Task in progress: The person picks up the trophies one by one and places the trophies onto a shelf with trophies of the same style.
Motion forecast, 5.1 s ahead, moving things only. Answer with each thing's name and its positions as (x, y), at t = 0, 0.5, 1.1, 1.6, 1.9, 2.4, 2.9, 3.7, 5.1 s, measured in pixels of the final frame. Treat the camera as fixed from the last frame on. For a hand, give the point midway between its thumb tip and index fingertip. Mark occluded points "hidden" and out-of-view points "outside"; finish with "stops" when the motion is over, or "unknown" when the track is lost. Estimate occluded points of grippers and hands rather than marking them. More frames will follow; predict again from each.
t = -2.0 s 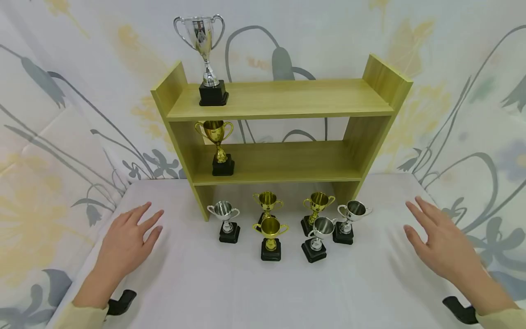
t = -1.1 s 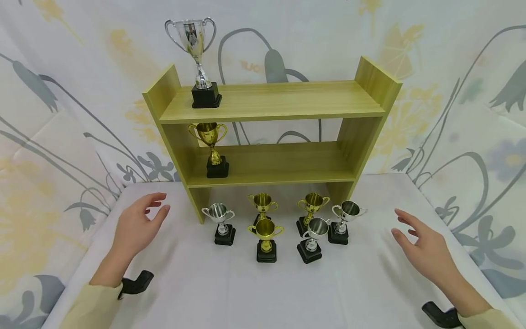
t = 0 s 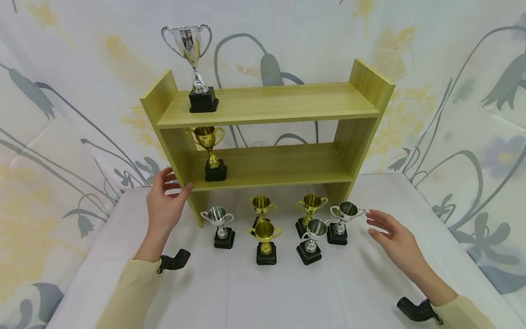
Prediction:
right hand: (369, 219) (361, 218) (350, 216) (347, 224) (346, 223) (344, 222) (344, 224) (346, 224) (352, 223)

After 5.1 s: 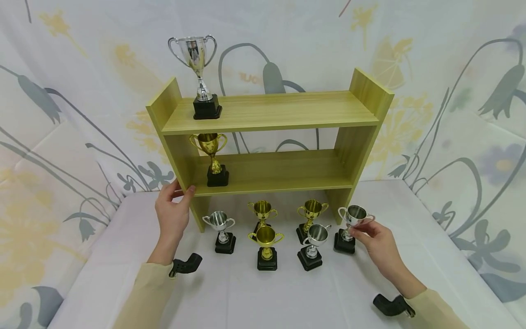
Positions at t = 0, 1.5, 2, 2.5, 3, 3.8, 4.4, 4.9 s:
small silver trophy: (349, 228) (361, 222) (361, 217) (363, 213) (364, 212) (360, 206) (360, 200) (357, 195)
right hand: (352, 229) (362, 221) (363, 218) (365, 216) (366, 214) (363, 208) (361, 202) (358, 195)

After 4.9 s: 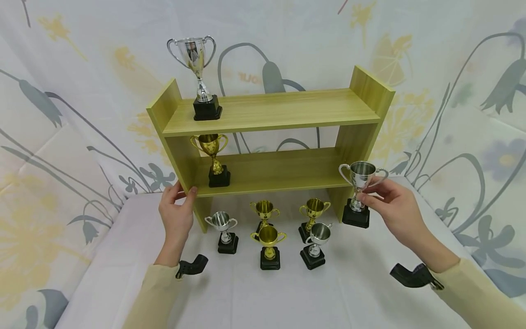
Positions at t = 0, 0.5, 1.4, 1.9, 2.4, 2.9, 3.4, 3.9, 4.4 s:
small silver trophy: (359, 194) (354, 188) (345, 176) (338, 172) (330, 169) (322, 165) (312, 161) (299, 155) (291, 148)
right hand: (360, 193) (355, 186) (346, 175) (340, 171) (332, 169) (325, 166) (315, 160) (303, 154) (293, 147)

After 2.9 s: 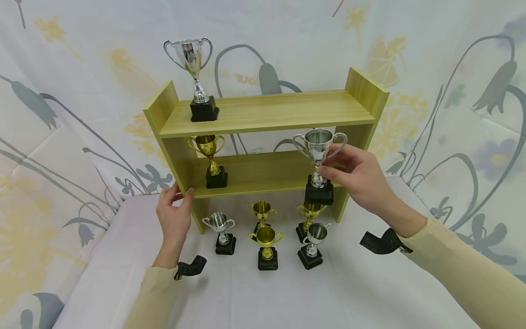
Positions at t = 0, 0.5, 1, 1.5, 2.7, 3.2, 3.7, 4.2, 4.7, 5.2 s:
small silver trophy: (319, 165) (309, 161) (295, 155) (287, 149) (271, 124) (267, 119) (264, 102) (267, 83) (268, 73) (269, 68)
right hand: (321, 167) (312, 161) (300, 154) (290, 148) (272, 122) (270, 117) (266, 101) (269, 81) (270, 69) (269, 63)

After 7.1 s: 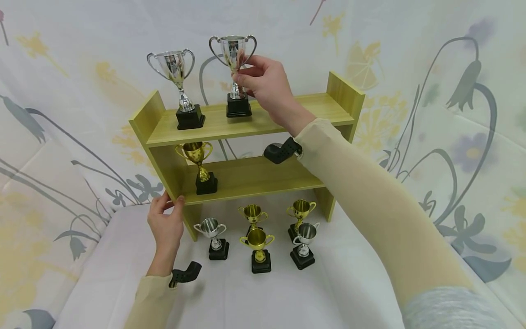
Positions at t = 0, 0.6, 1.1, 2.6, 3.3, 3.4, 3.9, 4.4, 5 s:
small silver trophy: (237, 77) (229, 83) (226, 84) stops
right hand: (238, 71) (230, 75) (227, 77) (226, 80) (236, 79) (236, 80) (242, 84) (247, 88) (254, 101)

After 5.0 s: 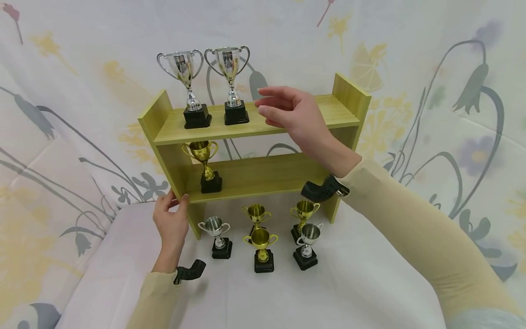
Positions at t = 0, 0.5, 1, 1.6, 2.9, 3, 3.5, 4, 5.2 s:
right hand: (261, 102) (278, 120) (289, 141) (298, 177) (313, 212) (314, 213) (318, 220) (317, 232) (313, 243)

